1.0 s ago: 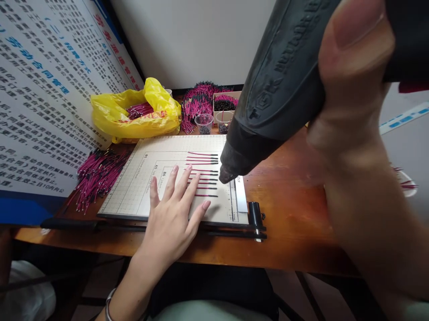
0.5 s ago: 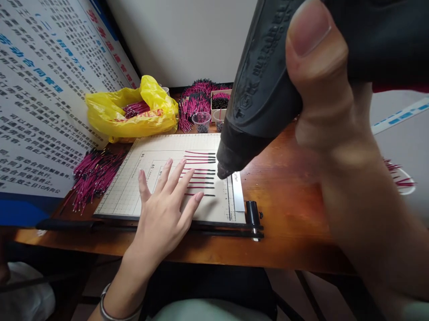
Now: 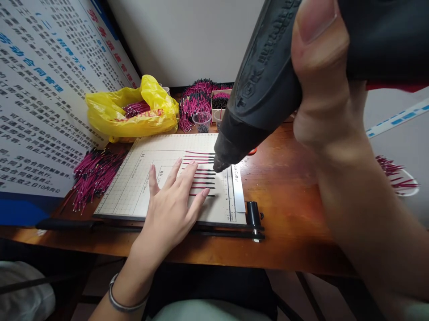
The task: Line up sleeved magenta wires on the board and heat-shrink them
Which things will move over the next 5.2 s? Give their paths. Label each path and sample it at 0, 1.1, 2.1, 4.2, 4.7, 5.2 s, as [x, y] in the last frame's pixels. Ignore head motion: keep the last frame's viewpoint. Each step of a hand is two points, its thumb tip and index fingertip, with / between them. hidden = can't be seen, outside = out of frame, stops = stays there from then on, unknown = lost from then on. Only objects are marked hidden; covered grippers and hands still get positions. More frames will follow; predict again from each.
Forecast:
black heat gun: [302, 40] [334, 18] [335, 22] hidden [335, 11] [350, 26]
left hand: [205, 189]/[198, 164] [198, 172]/[197, 151] [197, 166]/[195, 149] [168, 183]/[170, 160] [302, 165]/[293, 171] unknown
right hand: [288, 13]/[271, 14] [280, 26]/outside [299, 11]/outside unknown

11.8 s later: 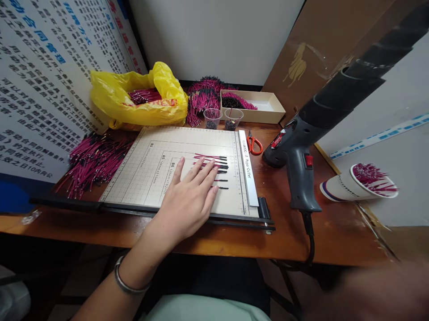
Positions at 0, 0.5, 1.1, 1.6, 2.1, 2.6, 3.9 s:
left hand: [216, 185]/[218, 167] [216, 185]/[218, 166] [220, 206]/[220, 181] [215, 207]/[220, 185] [218, 194]/[218, 174] [223, 205]/[219, 184] [220, 170]/[216, 151]

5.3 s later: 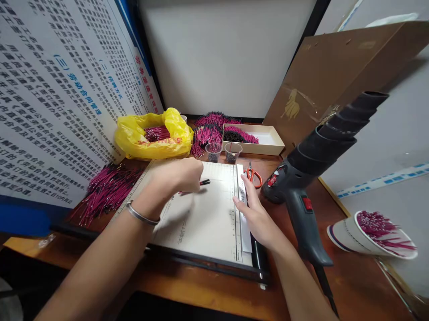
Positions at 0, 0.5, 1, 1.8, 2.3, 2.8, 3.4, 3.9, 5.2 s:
bunch of sleeved magenta wires: hidden hidden hidden hidden hidden [107, 165] [165, 152] [199, 193] [194, 198]
left hand: [192, 187]/[190, 192] [163, 123]/[156, 122] [157, 114]/[148, 114] [132, 183]/[122, 184] [124, 178]/[121, 178] [107, 168]/[103, 167] [170, 159]/[171, 150] [196, 196]/[196, 197] [133, 190]/[145, 174]
right hand: [232, 194]/[238, 174] [235, 189]/[243, 179] [234, 191]/[242, 179] [227, 192]/[239, 174] [226, 193]/[236, 176] [227, 193]/[238, 174] [226, 193]/[237, 175] [225, 194]/[237, 176] [222, 195]/[238, 176]

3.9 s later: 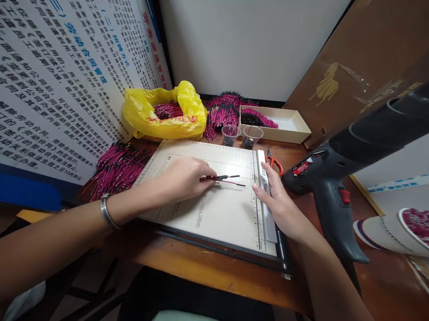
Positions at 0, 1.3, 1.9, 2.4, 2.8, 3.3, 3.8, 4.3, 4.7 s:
left hand: [214, 181]/[212, 182] [144, 171]/[156, 156] [144, 163]/[159, 161] [146, 159]/[158, 158] [145, 163]/[158, 155] [142, 166]/[157, 164] [147, 155]/[154, 146] [150, 160]/[160, 152] [148, 160]/[157, 163]

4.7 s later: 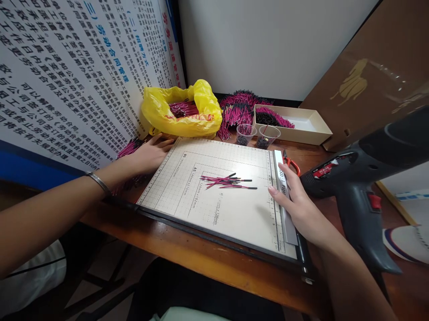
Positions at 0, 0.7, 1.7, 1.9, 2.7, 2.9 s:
bunch of sleeved magenta wires: [225, 182] [225, 182] [225, 182] [225, 182] [236, 184] [243, 185]
right hand: [268, 183]/[276, 164] [268, 183]/[274, 164] [268, 183]/[274, 163] [278, 190]/[280, 165] unknown

